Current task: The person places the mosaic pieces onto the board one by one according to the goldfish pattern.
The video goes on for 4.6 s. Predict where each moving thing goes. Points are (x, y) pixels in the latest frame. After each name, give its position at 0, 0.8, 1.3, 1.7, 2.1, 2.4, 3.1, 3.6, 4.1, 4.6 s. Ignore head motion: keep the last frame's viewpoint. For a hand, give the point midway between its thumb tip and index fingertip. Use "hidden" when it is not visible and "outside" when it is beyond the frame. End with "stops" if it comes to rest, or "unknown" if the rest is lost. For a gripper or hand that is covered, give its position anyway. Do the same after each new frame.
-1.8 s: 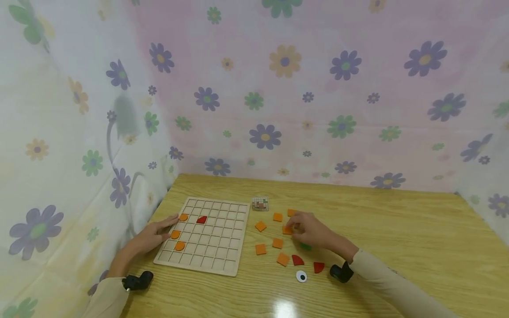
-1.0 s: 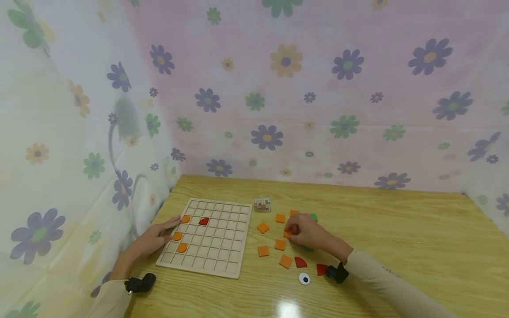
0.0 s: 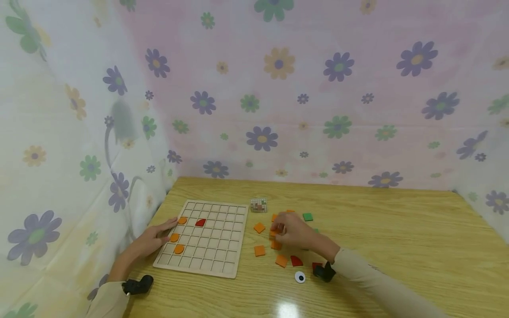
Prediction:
orange square tile: (274, 233) (239, 230) (218, 231) (207, 231) (199, 233) stops
right hand: (278, 235) (242, 233) (220, 235) (208, 236) (203, 237) (201, 236) (201, 232) (220, 234) (238, 244) (264, 251)

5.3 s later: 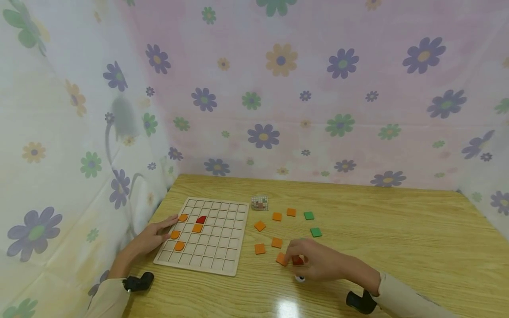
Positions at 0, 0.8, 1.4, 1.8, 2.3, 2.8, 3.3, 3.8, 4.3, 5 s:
round white eye piece: (300, 277) (296, 285) (287, 280) (282, 277) (274, 272) (258, 261) (242, 254) (225, 247) (208, 239) (196, 237)
right hand: (293, 271) (300, 291) (288, 286) (284, 283) (277, 277) (261, 265) (244, 258) (226, 251) (209, 243) (200, 241)

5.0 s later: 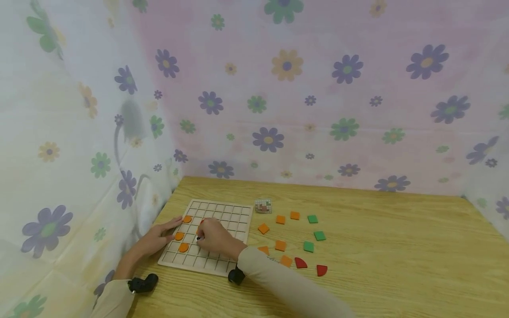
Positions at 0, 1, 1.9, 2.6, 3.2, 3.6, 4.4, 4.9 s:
red quarter-circle tile: (321, 270) (321, 270) hidden hidden (322, 270) (317, 273) (307, 278) (304, 278)
right hand: (205, 243) (201, 242) (241, 255) (297, 269) (326, 274) (323, 281) (310, 284) (307, 284)

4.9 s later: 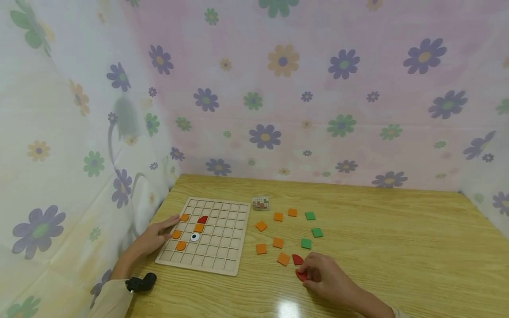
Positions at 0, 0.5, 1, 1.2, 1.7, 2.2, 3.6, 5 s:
red quarter-circle tile: (301, 276) (292, 276) (275, 269) (265, 266) (244, 258) (221, 251) (192, 246) (191, 246)
right hand: (305, 281) (298, 282) (281, 275) (271, 271) (249, 262) (226, 255) (197, 252) (202, 250)

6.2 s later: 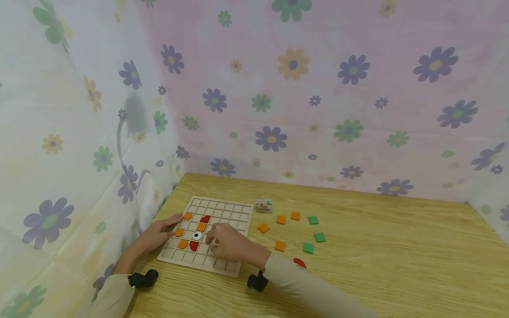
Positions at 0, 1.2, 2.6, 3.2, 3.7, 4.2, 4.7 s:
orange square tile: hidden hidden (284, 262) (281, 262) (275, 261) (261, 258) (245, 253)
right hand: (213, 248) (273, 254) (288, 267) (287, 266) (281, 265) (268, 261) (249, 256)

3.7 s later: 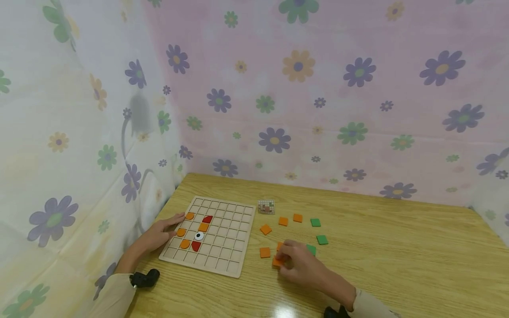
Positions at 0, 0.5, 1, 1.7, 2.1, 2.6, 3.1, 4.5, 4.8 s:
orange square tile: (278, 262) (263, 260) (247, 254) (223, 250) (211, 249) (203, 248) stops
right hand: (284, 266) (270, 263) (252, 258) (228, 253) (216, 253) (214, 253) (210, 257) (256, 253) (271, 252)

